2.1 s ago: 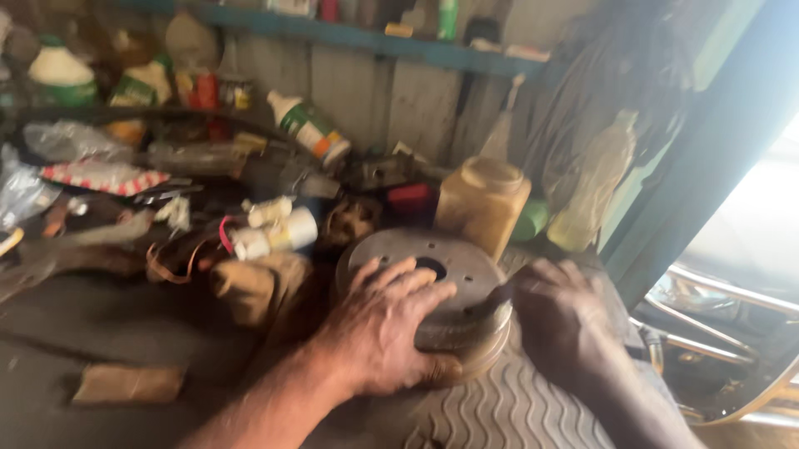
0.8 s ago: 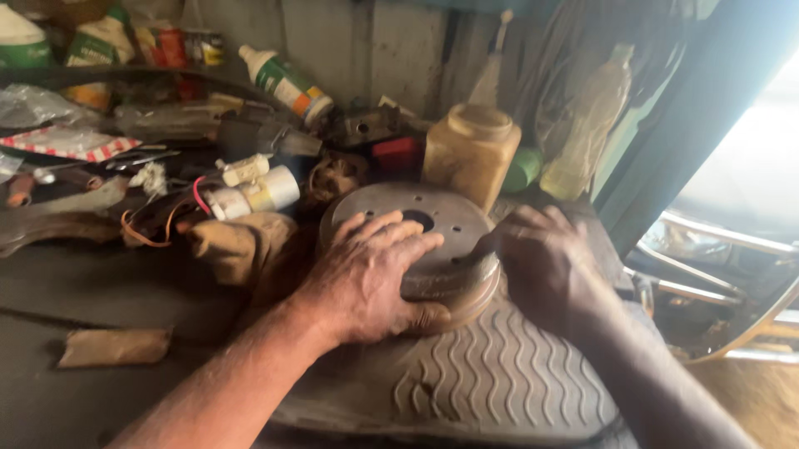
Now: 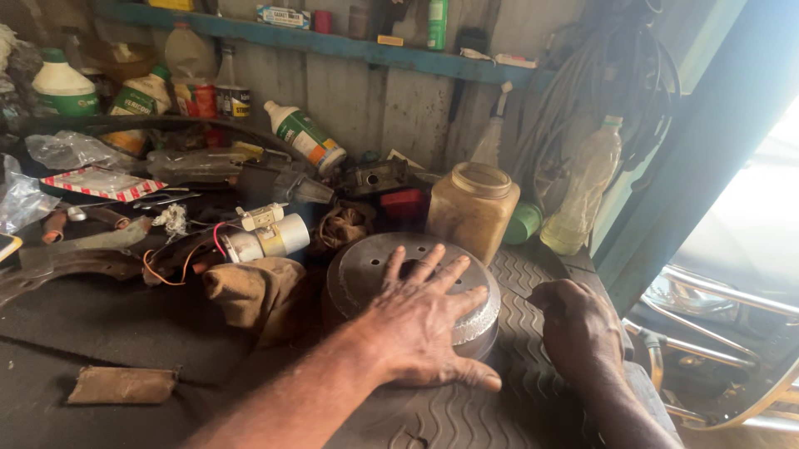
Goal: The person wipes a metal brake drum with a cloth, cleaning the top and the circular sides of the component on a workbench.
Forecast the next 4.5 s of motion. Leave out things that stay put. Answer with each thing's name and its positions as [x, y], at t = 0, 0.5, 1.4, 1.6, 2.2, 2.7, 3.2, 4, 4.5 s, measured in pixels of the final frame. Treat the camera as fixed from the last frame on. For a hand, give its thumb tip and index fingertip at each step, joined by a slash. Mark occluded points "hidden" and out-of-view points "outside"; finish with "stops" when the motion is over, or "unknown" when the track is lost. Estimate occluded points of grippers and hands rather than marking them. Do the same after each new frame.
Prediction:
flat metal scraper: [534, 299] [532, 298] [484, 302] [470, 301] [475, 298] [464, 316] [467, 303] [446, 306] [471, 305]
left hand: [493, 395]/[480, 287] [477, 395]/[466, 289] [442, 369]/[429, 303] [439, 371]/[430, 301] [436, 372]/[428, 302] [433, 367]/[427, 297] [435, 371]/[427, 289] [441, 364]/[423, 243] [437, 375]/[426, 247]
right hand: [550, 300]/[537, 292] [549, 302]/[538, 295] [505, 303]/[491, 290] [503, 306]/[476, 300] [508, 292]/[489, 289] [497, 325]/[472, 323] [497, 302]/[474, 302] [473, 324]/[447, 316] [495, 300]/[471, 300]

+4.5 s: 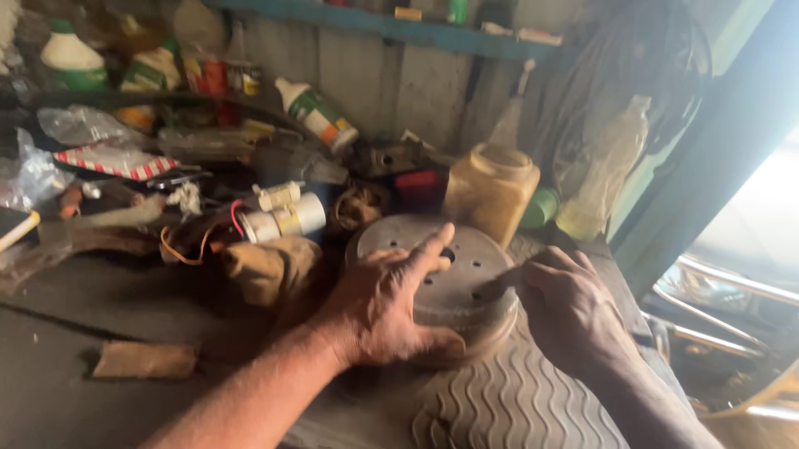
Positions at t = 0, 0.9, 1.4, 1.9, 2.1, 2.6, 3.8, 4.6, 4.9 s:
tan cloth rag: [272, 272] [272, 272] [272, 272] [308, 275] [308, 279] [473, 293] [502, 238] [244, 336] [223, 303]
flat metal scraper: [492, 288] [488, 291] [579, 291] [561, 289] [559, 288] [553, 286] [560, 289] [545, 290] [526, 284]
left hand: [459, 357]/[448, 229] [453, 345]/[443, 216] [437, 287]/[418, 222] [305, 283]/[308, 259] [291, 268]/[301, 263] [477, 300]/[471, 292] [491, 244]/[488, 239] [310, 253]/[295, 242] [403, 228]/[367, 214]
right hand: [517, 283]/[492, 283] [524, 289]/[501, 288] [609, 292]/[586, 278] [597, 290]/[575, 279] [592, 290]/[571, 278] [583, 290]/[566, 278] [585, 291]/[564, 282] [568, 291]/[549, 283] [549, 293]/[529, 280]

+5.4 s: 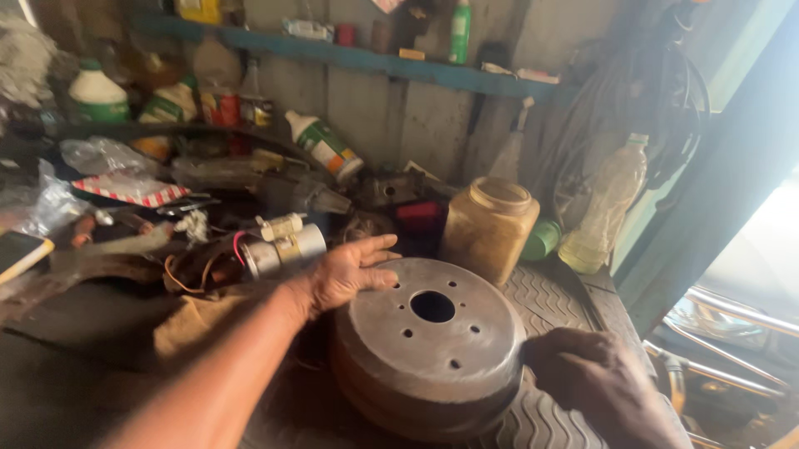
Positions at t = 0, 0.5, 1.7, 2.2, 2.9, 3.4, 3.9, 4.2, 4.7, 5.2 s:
metal brake drum: [429, 342] [435, 352] [441, 352] [437, 354] [444, 328] [429, 322] [422, 319] [432, 326] [433, 320] [428, 326]
flat metal scraper: [524, 352] [549, 321] [558, 324] [550, 319] [509, 327] [486, 320] [474, 318] [484, 320] [500, 317] [487, 335]
left hand: [397, 281]/[399, 243] [515, 366]/[492, 288] [502, 335]/[461, 270] [523, 430]/[448, 304] [459, 382]/[439, 312] [455, 380]/[438, 309] [451, 381]/[436, 305] [449, 378]/[434, 305] [447, 388]/[436, 309] [450, 379]/[437, 302]
right hand: [549, 363]/[535, 357] [575, 337]/[565, 332] [582, 336]/[566, 329] [580, 338]/[561, 326] [538, 321]/[522, 308] [515, 310]/[500, 314] [507, 319]/[487, 316] [505, 310]/[494, 309] [524, 302]/[516, 302] [519, 335]/[502, 337]

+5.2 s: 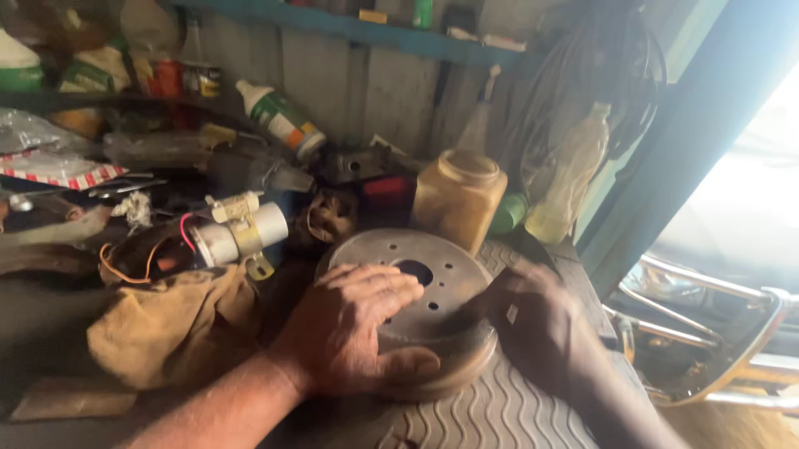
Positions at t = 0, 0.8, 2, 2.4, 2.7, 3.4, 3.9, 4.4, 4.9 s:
metal brake drum: [408, 307] [411, 306] [412, 307] [410, 309] [412, 310] [408, 305] [407, 303] [411, 308] [412, 291]
flat metal scraper: [467, 312] [464, 289] [511, 289] [464, 315] [459, 299] [456, 283] [454, 287] [460, 304] [480, 274]
left hand: [435, 359]/[416, 282] [435, 367]/[416, 286] [431, 369]/[413, 293] [432, 370]/[416, 289] [434, 365]/[416, 286] [434, 369]/[413, 288] [431, 362]/[416, 277] [379, 274]/[362, 231] [372, 277]/[352, 233]
right hand: [499, 310]/[482, 313] [483, 278]/[477, 280] [543, 294]/[517, 290] [487, 315]/[474, 306] [487, 298]/[477, 297] [480, 284]/[465, 277] [488, 288]/[471, 287] [499, 302]/[471, 302] [506, 276]/[495, 275]

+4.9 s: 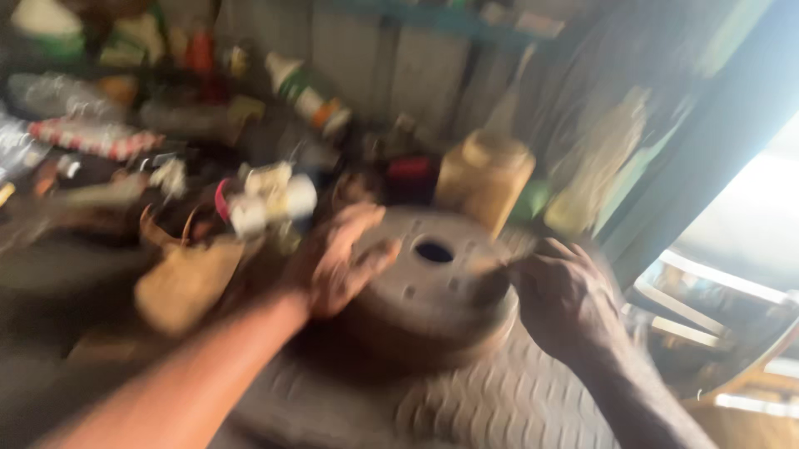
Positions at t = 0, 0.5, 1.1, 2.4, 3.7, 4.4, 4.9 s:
metal brake drum: [431, 286] [430, 304] [430, 302] [425, 302] [422, 299] stops
flat metal scraper: [497, 272] [593, 288] [567, 275] [515, 273] [482, 273] [467, 279] [488, 295]
left hand: [393, 271]/[374, 229] [390, 268]/[378, 236] [383, 261]/[377, 237] [375, 249]/[357, 227] [371, 252]/[355, 230] [372, 252]/[356, 230] [371, 258]/[356, 234]
right hand: [523, 275]/[512, 274] [612, 292]/[611, 276] [595, 279]/[580, 274] [525, 268]/[528, 263] [498, 258]/[500, 264] [483, 265]/[477, 265] [509, 280]/[506, 288]

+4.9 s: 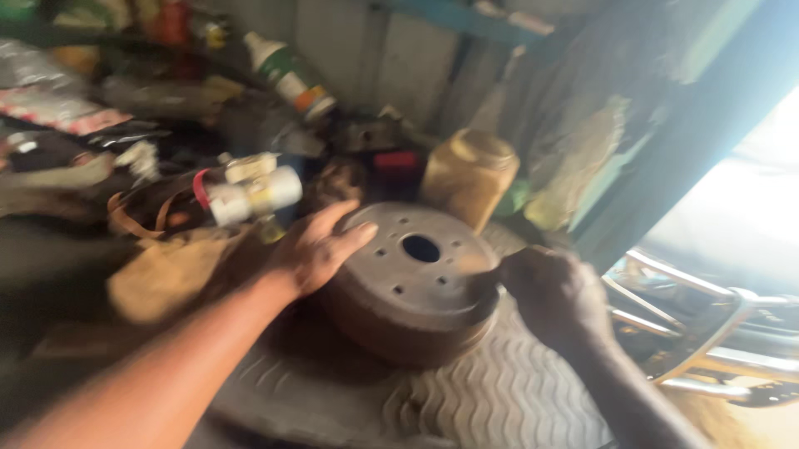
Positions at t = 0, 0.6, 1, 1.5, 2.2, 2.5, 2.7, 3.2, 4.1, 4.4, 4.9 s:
flat metal scraper: [484, 279] [476, 297] [472, 295] [463, 297] [450, 280] [453, 280] [444, 263] [446, 243] hidden hidden hidden
left hand: [369, 238]/[351, 212] [369, 226]/[350, 201] [369, 233]/[351, 206] [372, 235]/[351, 208] [368, 233]/[349, 209] [367, 233]/[346, 206] [366, 231]/[347, 206] [360, 232]/[338, 205] [340, 211]/[340, 205] [332, 199]/[345, 206] [336, 193]/[355, 202]
right hand: [507, 266]/[502, 273] [498, 276]/[492, 282] [499, 275]/[494, 281] [494, 273]/[485, 286] [469, 273]/[467, 273] [484, 269]/[477, 266] [461, 249]/[457, 253] [470, 242]/[467, 237] [436, 206]/[445, 215] [420, 215]/[427, 215] [370, 209]/[374, 207]

